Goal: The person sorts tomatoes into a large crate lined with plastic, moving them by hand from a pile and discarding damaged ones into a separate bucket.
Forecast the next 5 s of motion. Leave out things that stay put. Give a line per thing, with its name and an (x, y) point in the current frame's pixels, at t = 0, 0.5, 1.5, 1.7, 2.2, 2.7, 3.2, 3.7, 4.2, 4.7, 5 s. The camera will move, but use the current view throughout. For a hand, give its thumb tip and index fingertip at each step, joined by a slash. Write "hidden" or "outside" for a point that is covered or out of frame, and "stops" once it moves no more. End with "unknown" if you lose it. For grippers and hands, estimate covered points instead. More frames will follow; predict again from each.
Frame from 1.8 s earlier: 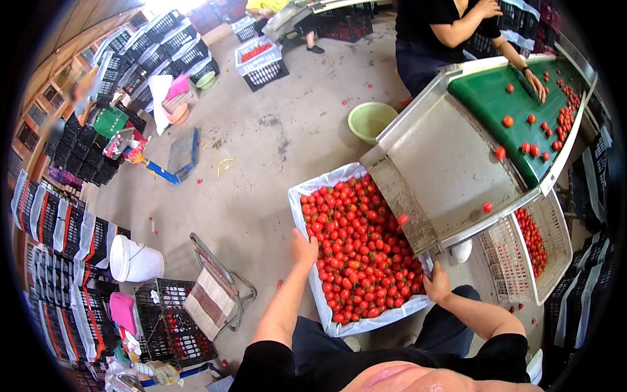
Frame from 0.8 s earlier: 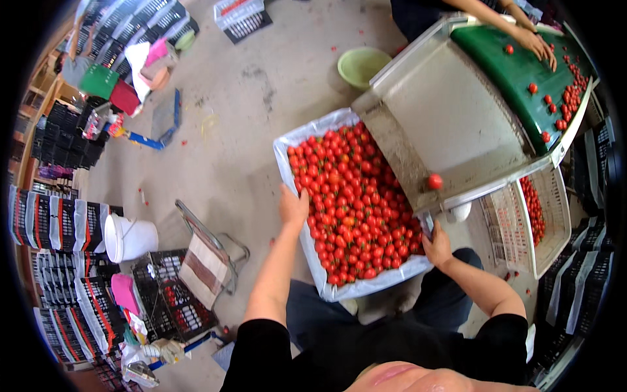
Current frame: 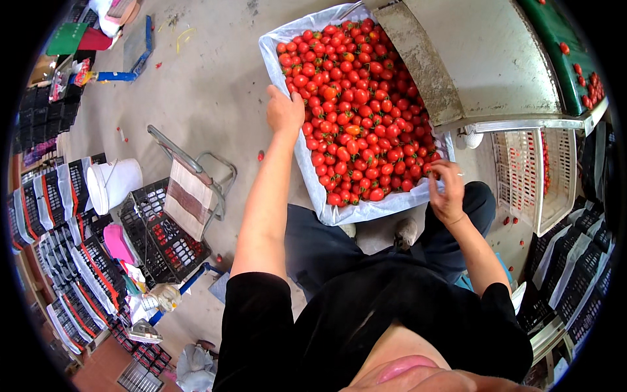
right hand: (431, 174)/(434, 165) (349, 107)/(352, 84) (416, 187)/(418, 182) (413, 186)/(417, 183) (413, 186)/(417, 183) (401, 182)/(400, 173) (342, 211)/(335, 200) (389, 175)/(389, 155) (422, 182)/(424, 177) stops

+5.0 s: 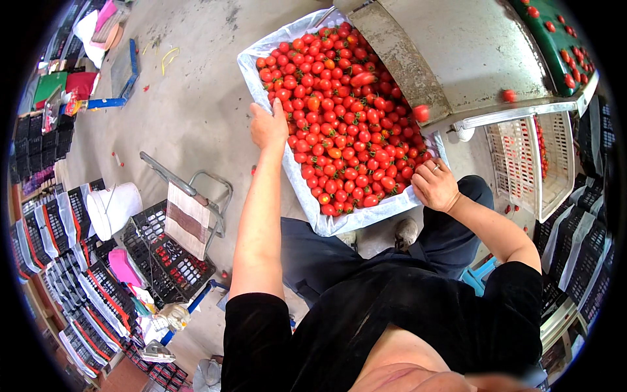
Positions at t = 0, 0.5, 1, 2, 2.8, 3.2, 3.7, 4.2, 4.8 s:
left hand: (278, 100)/(260, 110) (279, 100)/(260, 109) (279, 101)/(261, 110) (282, 100)/(263, 108) (282, 100)/(263, 107) (294, 98)/(271, 79) (306, 105)/(294, 81) (310, 108)/(290, 85) (308, 107)/(289, 84)

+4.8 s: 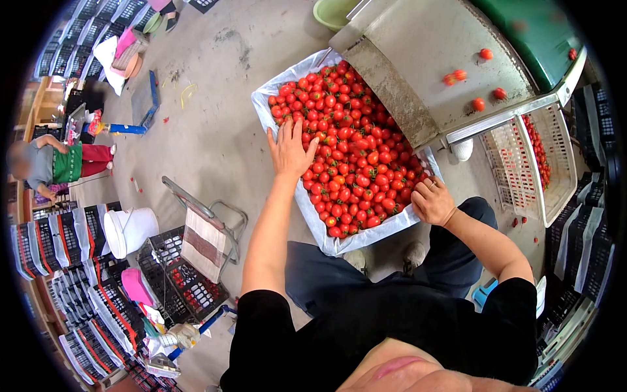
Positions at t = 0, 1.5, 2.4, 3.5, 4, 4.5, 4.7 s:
left hand: (316, 139)/(298, 119) (323, 156)/(322, 135) (388, 177)/(400, 166) (312, 156)/(302, 143) (313, 156)/(303, 141) (309, 158)/(302, 144) (310, 159)/(307, 147)
right hand: (415, 202)/(420, 198) (418, 201)/(421, 197) (418, 202)/(422, 197) (409, 200)/(414, 182) (413, 193)/(411, 178) (409, 201)/(408, 192) (409, 203)/(409, 196)

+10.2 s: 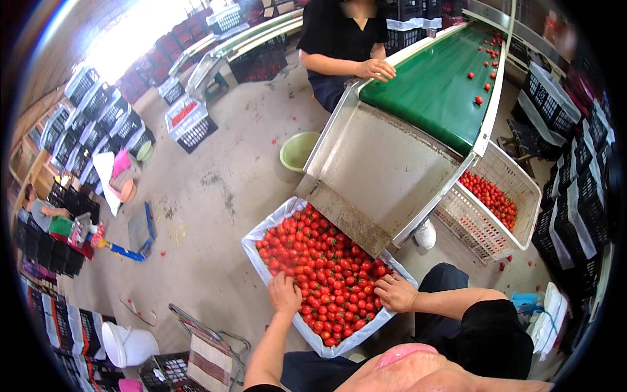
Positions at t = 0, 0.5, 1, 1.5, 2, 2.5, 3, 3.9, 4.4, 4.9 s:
left hand: (296, 286)/(292, 281) (297, 286)/(292, 281) (297, 286)/(292, 281) (300, 286)/(292, 273) (310, 289)/(302, 271) (314, 287)/(307, 265) (355, 280)/(345, 270) (345, 238)/(338, 234) (322, 292)/(302, 271) (316, 290)/(297, 267)
right hand: (382, 300)/(382, 292) (381, 299)/(383, 292) (382, 298)/(384, 292) (378, 299)/(369, 287) (382, 297)/(381, 289) (385, 296)/(387, 293) (388, 299)/(390, 295) (392, 296)/(390, 290) (392, 295)/(394, 292) (380, 296)/(381, 289)

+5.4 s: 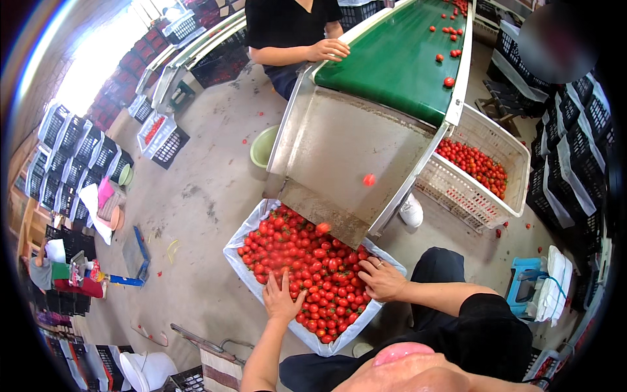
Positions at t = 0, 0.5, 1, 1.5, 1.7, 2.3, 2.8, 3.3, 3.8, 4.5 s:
left hand: (305, 292)/(285, 271) (304, 291)/(285, 270) (297, 289)/(281, 272) (287, 287)/(280, 279) (289, 285)/(278, 274) (287, 281)/(276, 273) (286, 280)/(278, 274) (291, 286)/(282, 277) (303, 293)/(297, 274) (305, 294)/(296, 275)
right hand: (368, 288)/(364, 274) (369, 288)/(371, 279) (369, 290)/(371, 280) (374, 286)/(373, 281) (376, 285)/(371, 276) (331, 296)/(319, 283) (363, 295)/(353, 281) (380, 280)/(376, 274) (382, 280)/(377, 274) (382, 282)/(385, 278)

